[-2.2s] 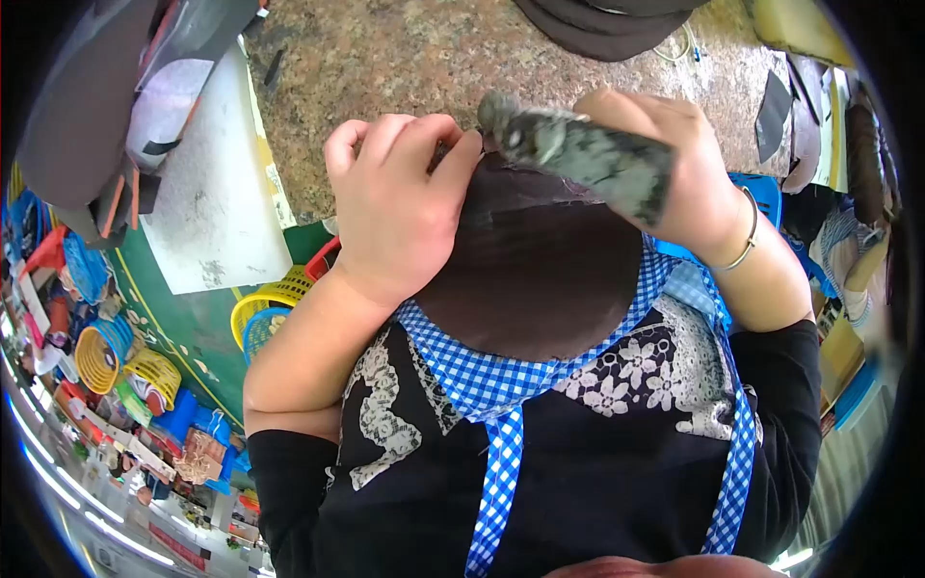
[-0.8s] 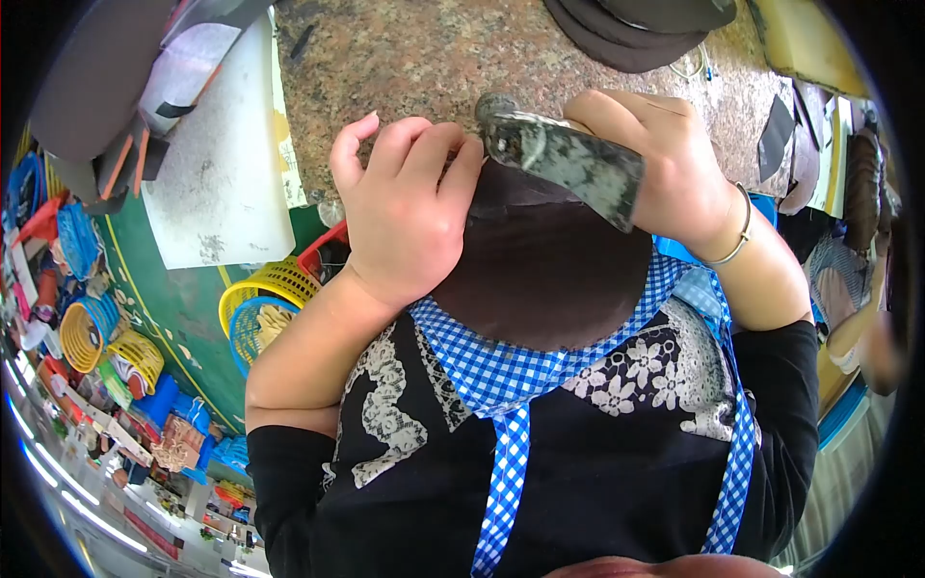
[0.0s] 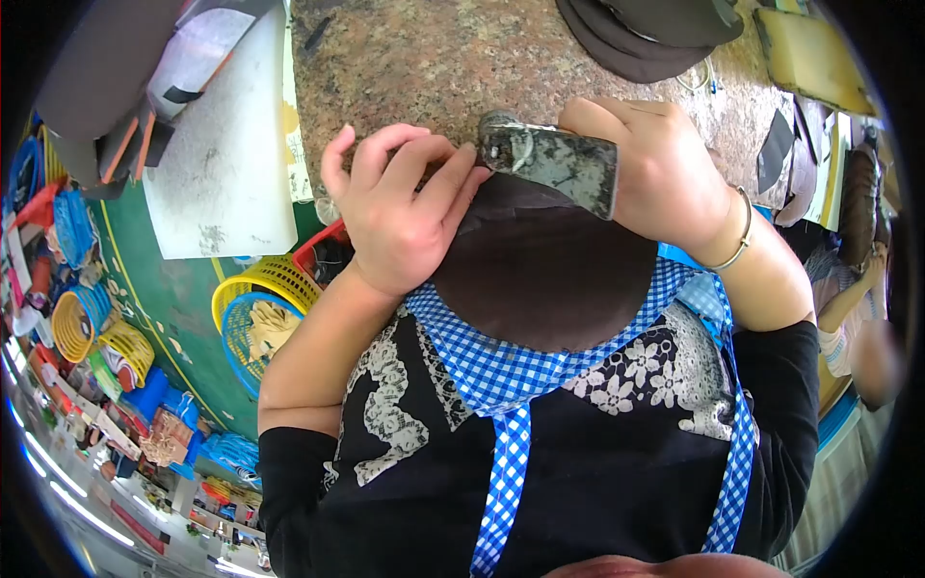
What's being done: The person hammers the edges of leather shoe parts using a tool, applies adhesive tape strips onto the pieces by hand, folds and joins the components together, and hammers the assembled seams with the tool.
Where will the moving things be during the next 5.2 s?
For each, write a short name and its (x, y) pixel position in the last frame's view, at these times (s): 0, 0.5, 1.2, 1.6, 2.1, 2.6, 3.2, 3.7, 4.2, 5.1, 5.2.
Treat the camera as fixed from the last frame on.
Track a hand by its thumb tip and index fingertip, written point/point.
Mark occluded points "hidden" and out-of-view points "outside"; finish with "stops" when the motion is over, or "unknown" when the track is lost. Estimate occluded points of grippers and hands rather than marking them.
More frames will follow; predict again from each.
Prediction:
hammer with wooden handle: (561, 162) (550, 179) (641, 127) (739, 118) hidden hidden hidden hidden (744, 139) stops
tangled bundle of adhesive tape: hidden hidden hidden hidden (366, 207) (372, 193) (287, 404) (350, 351) (153, 438) (362, 533) (375, 522)
brown leather shoe upper: (543, 260) (550, 263) (535, 243) (535, 243) (532, 228) (589, 186) (572, 259) stops
left hand: (467, 172)/(458, 156) (466, 190)/(468, 172) (425, 232)/(390, 250) (320, 220)/(298, 198) (309, 241)/(317, 239) (332, 159)/(325, 148) (262, 458)/(237, 454) (301, 310)/(297, 303) (124, 410)/(120, 399) (357, 309)/(358, 239) (344, 348)/(357, 304)
right hand: (542, 170)/(576, 134) (541, 176)/(581, 145) (625, 138)/(639, 112) (720, 105)/(742, 89) (573, 166)/(579, 143) (613, 131)/(609, 93) (357, 404)/(216, 350) unknown

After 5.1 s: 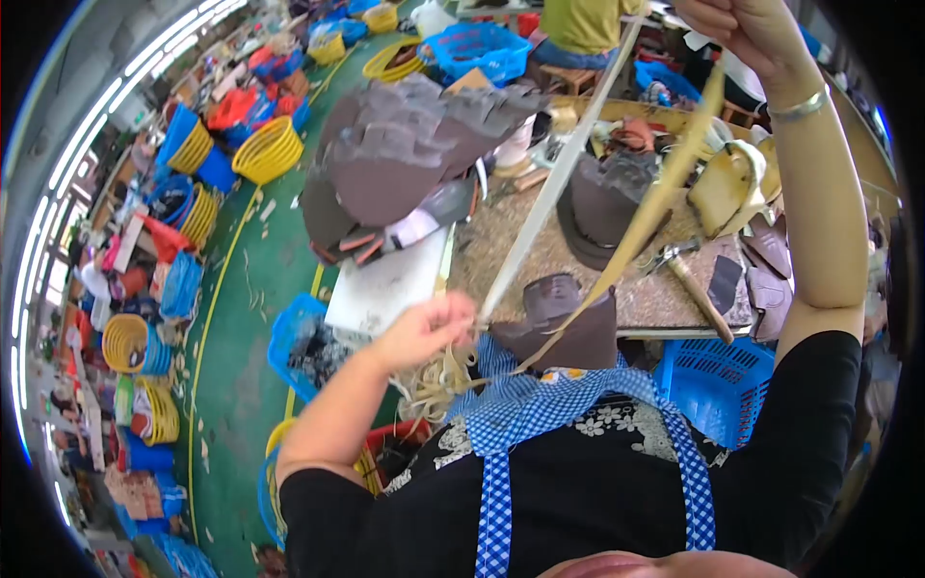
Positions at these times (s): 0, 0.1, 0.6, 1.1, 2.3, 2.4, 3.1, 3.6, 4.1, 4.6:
tangled bundle of adhesive tape: (441, 376) (450, 376) (431, 374) (362, 361) (508, 353) (471, 315) (549, 300) (536, 337) (561, 294) (560, 292)
brown leather shoe upper: (564, 329) (564, 329) (564, 329) (564, 329) (564, 329) (561, 336) (576, 323) (576, 310) (576, 310) (576, 318)
left hand: (467, 333)/(473, 314) (444, 372)/(456, 362) (380, 363)/(388, 369) (522, 283)/(497, 217) (499, 340)/(498, 355) (405, 310)/(409, 325) (536, 287)/(542, 282) (499, 300)/(486, 292) (546, 289)/(537, 301) (550, 286)/(532, 298)
right hand: outside outside (728, 58)/(732, 62) (503, 259)/(498, 265) (576, 296)/(578, 273) (569, 290)/(570, 265) (585, 293)/(595, 248) (590, 318)/(600, 293) (592, 284)/(600, 278) (589, 284)/(596, 276)

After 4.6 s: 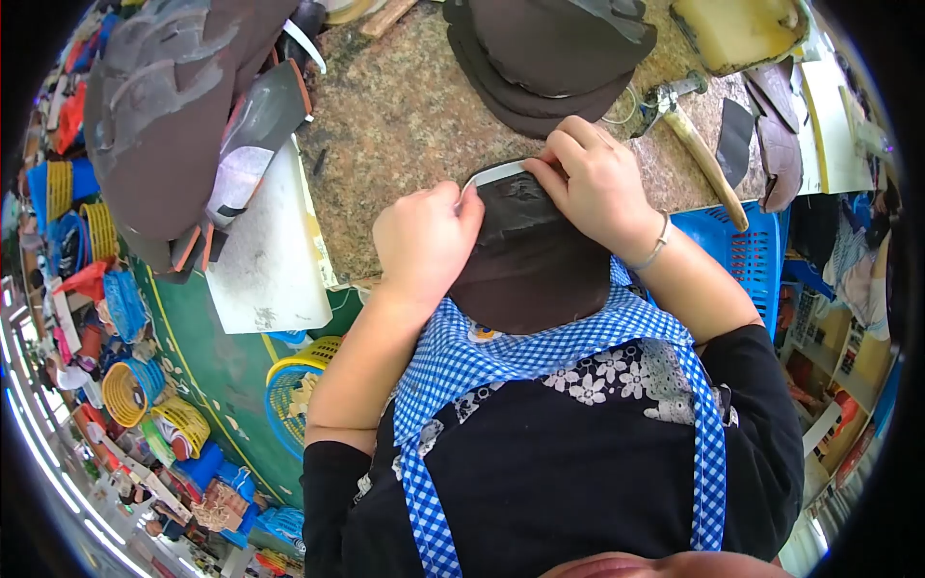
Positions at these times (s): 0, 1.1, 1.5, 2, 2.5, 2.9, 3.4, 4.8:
tangled bundle of adhesive tape: (491, 175) (434, 148) (500, 239) (467, 248) (264, 293) (235, 383) (512, 263) (503, 172)
brown leather shoe upper: (529, 257) (507, 269) (527, 268) (528, 262) (376, 140) stops
brown leather shoe upper: (561, 39) (561, 39) (561, 39) (561, 39) (543, 36) (638, 112) (534, 297) (541, 263)
left hand: (473, 186)/(448, 211) (465, 180)/(451, 167) (481, 243)/(483, 232) (479, 270)/(465, 253) (134, 275)/(122, 268) (124, 504)/(115, 470) (504, 279)/(517, 263) (477, 188)/(463, 202)
right hand: (537, 167)/(548, 152) (532, 241)/(499, 202) (550, 241)/(529, 217) (542, 209)/(540, 170) outside (705, 13)/outside (531, 276)/(522, 248) (550, 169)/(559, 159)

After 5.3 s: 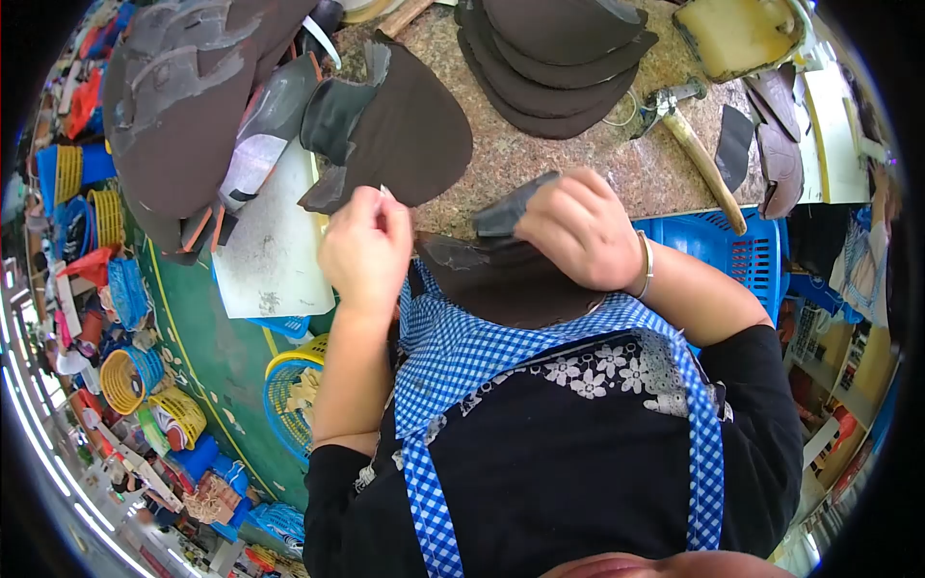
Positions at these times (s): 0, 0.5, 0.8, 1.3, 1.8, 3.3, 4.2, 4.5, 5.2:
tangled bundle of adhesive tape: (386, 194) (460, 130) (494, 225) (501, 217) (439, 204) (266, 302) (267, 333) (233, 423) (467, 252)
brown leather shoe upper: (509, 272) (513, 260) (524, 261) (532, 263) (524, 261) (578, 107) (383, 112) stops
brown leather shoe upper: (559, 23) (559, 23) (559, 23) (559, 23) (559, 23) hidden outside (543, 253) (518, 275)
left hand: (397, 197)/(390, 205) (476, 162)/(454, 133) (482, 231)/(483, 225) (486, 228)/(490, 214) (474, 215)/(457, 209) (184, 288)/(165, 267) (172, 378)/(144, 337) (252, 426)/(251, 384) (458, 208)/(489, 178)
right hand: (542, 244)/(528, 223) (541, 235)/(504, 203) (562, 228)/(546, 195) (547, 232)/(528, 196) (502, 191)/(511, 154) (632, 132)/(649, 94) outside (537, 172)/(544, 157) (510, 238)/(515, 219)

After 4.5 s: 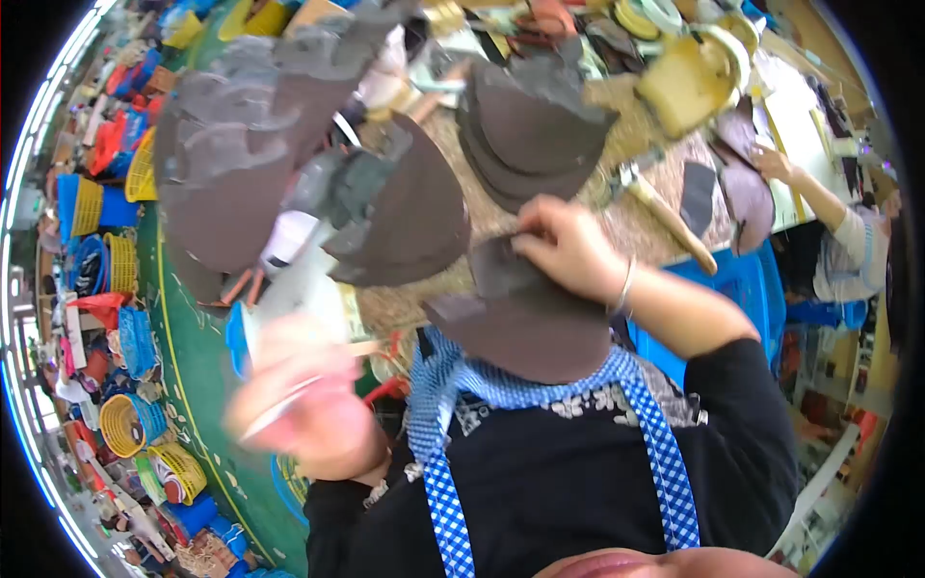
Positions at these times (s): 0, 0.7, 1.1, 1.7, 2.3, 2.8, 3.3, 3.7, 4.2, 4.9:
tangled bundle of adhesive tape: (311, 387) (469, 305) (461, 306) (496, 271) (498, 248) (420, 266) (459, 200) (497, 284) (502, 291) (337, 390)
brown leather shoe upper: (532, 311) (510, 323) (510, 323) (510, 323) (523, 310) (502, 330) (510, 313) (522, 308) (522, 314) (396, 183)
left hand: (326, 388)/(328, 362) (462, 274)/(484, 251) (409, 287)/(418, 303) (480, 283)/(476, 279) (476, 261)/(464, 274) (452, 276)/(433, 272) (477, 228)/(457, 207) (482, 291)/(483, 280) (481, 305)/(486, 288) (201, 550)/(173, 513)
right hand: (523, 245)/(527, 232) (500, 291)/(501, 274) (519, 326)/(524, 319) (539, 256)/(546, 248) (532, 238)/(539, 224) (540, 329)/(527, 318) (531, 292)/(500, 263) (547, 283)/(534, 261) (528, 304)/(506, 264) (490, 36)/(495, 22)

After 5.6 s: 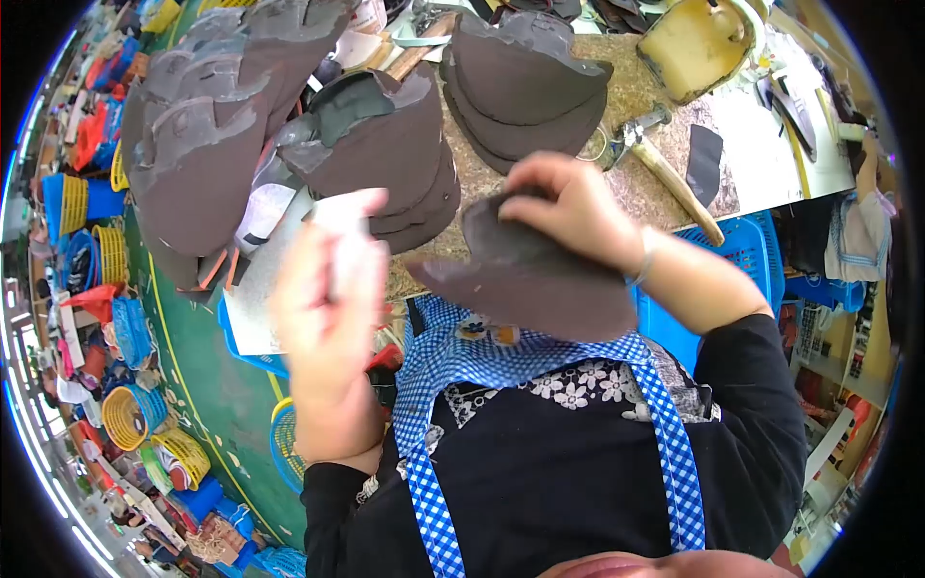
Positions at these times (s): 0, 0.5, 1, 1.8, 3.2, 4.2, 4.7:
tangled bundle of adhesive tape: (347, 238) (486, 285) (509, 328) (490, 212) (493, 248) (343, 220) (271, 397)
brown leather shoe upper: (535, 275) (526, 313) (526, 313) (518, 286) (517, 291) (467, 254) (377, 149)
brown leather shoe upper: (526, 72) (526, 72) (526, 72) (526, 72) (526, 72) (526, 72) (522, 39)
left hand: (370, 253)/(355, 201) (509, 302)/(480, 214) (492, 332)/(500, 315) (468, 224)/(445, 247) (481, 265)/(480, 254) (402, 229)/(367, 224) outside/(125, 555)
right hand: (510, 218)/(511, 189) (512, 267)/(514, 253) (547, 345)/(562, 326) (529, 203)/(540, 192) (539, 262)/(524, 241) (470, 193)/(471, 149) (568, 15)/outside

